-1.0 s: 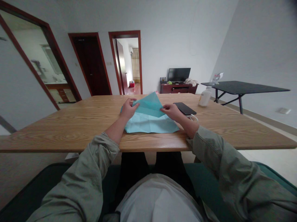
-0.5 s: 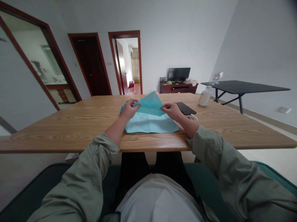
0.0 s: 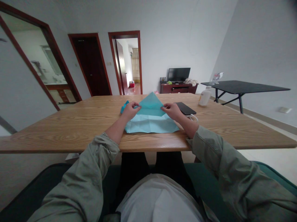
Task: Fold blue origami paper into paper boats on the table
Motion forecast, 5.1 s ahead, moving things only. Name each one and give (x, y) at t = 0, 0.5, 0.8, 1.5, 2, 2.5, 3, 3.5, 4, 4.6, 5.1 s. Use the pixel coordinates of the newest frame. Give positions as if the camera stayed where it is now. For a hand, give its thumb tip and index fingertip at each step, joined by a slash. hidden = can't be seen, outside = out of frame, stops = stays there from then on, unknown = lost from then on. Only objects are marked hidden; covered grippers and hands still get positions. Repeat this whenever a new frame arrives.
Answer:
left hand: (141, 107)/(139, 107) (141, 107)/(140, 107) (142, 108)/(140, 108) (144, 111)/(141, 111) (142, 107)/(139, 109) (140, 106)/(140, 104) (142, 109)/(142, 106) (142, 107)/(141, 102) (138, 104)/(138, 100) (139, 106)/(139, 102) (140, 106)/(140, 104)
right hand: (162, 108)/(162, 110) (164, 106)/(162, 106) (164, 105)/(163, 105) (165, 104)/(164, 105) (164, 105)/(163, 106) (164, 105)/(162, 104) (165, 105)/(162, 104) (164, 106)/(162, 103) (168, 106)/(163, 102) (166, 107)/(163, 102) (166, 107)/(164, 105)

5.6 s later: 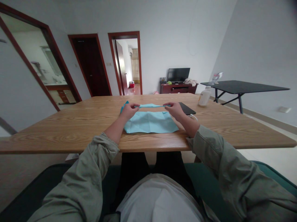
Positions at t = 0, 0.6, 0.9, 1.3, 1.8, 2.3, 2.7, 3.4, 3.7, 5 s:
right hand: (165, 108)/(164, 106) (166, 102)/(167, 102) (168, 104)/(168, 104) (167, 102)/(167, 105) (167, 104)/(169, 106) (167, 105)/(168, 106) (169, 105)/(168, 100) (168, 104)/(167, 103) (164, 103)/(165, 104) (163, 105)/(165, 106)

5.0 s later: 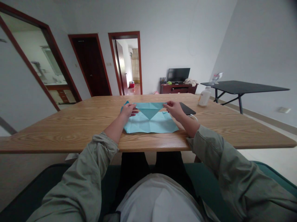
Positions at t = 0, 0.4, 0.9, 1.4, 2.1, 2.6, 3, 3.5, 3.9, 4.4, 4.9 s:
small light blue origami paper: (149, 109) (149, 109) (148, 107) (145, 115) (147, 117) (151, 107) (150, 110) (151, 111) (151, 111) (152, 109) (152, 106)
left hand: (137, 104)/(134, 106) (137, 104)/(135, 106) (137, 102)/(134, 103) (141, 103)/(138, 100) (145, 104)/(144, 105) (151, 110)/(151, 105) (152, 109)/(150, 106) (153, 110)/(150, 111) (152, 113)/(149, 112) (150, 114)/(148, 111) (149, 110)/(147, 106)
right hand: (163, 105)/(165, 106) (163, 105)/(164, 106) (162, 105)/(164, 106) (155, 120)/(155, 119) (150, 118)/(151, 121) (153, 109)/(149, 111) (150, 111)/(148, 110) (150, 114)/(152, 112) (150, 114)/(151, 112) (155, 113)/(153, 112) (157, 109)/(155, 107)

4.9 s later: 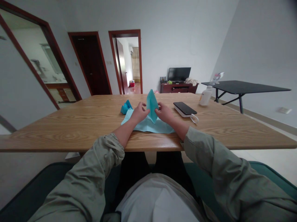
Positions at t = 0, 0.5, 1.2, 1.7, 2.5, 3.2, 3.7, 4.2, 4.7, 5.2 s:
left hand: (149, 110)/(146, 107) (149, 110)/(148, 107) (146, 109)/(146, 105) (139, 102)/(140, 101) (145, 106)/(144, 102) (143, 106)/(144, 100) (141, 110)/(144, 101) (142, 107)/(144, 102) (144, 107)/(145, 104) (139, 108)/(144, 105)

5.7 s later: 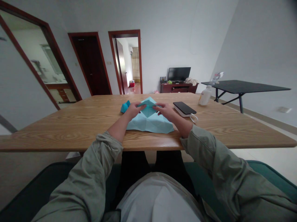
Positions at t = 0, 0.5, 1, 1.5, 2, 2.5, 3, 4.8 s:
small light blue origami paper: (148, 107) (150, 111) (149, 118) (145, 107) (150, 110) (150, 112) (143, 107) (151, 107)
left hand: (147, 105)/(146, 107) (147, 109)/(144, 100) (150, 109)/(149, 111) (140, 99)/(140, 101) (148, 104)/(148, 107) (151, 107)/(149, 109) (142, 103)/(139, 101) (150, 108)/(151, 101)
right hand: (153, 107)/(152, 108) (153, 108)/(154, 105) (151, 113)/(148, 109) (150, 115)/(149, 111) (150, 114)/(148, 112) (150, 113)/(149, 107) (152, 112)/(153, 98) (153, 111)/(149, 102)

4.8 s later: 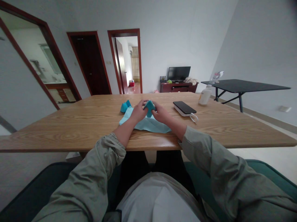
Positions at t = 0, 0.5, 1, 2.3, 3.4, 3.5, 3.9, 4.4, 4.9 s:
small light blue origami paper: (149, 108) (149, 109) (150, 109) (145, 109) (146, 110) (146, 110) (148, 116) (149, 114) (146, 112)
left hand: (149, 108)/(149, 101) (146, 108)/(148, 102) (148, 108)/(149, 104) (149, 105)/(148, 105) (149, 105)/(145, 103) (149, 105)/(145, 103) (149, 108)/(148, 109) (150, 107)/(151, 108) (147, 106)/(145, 103)
right hand: (152, 111)/(148, 102) (154, 109)/(149, 103) (152, 108)/(149, 105) (149, 106)/(147, 101) (149, 105)/(150, 108) (149, 105)/(150, 108) (150, 108)/(151, 111) (151, 106)/(151, 107) (149, 110)/(145, 107)

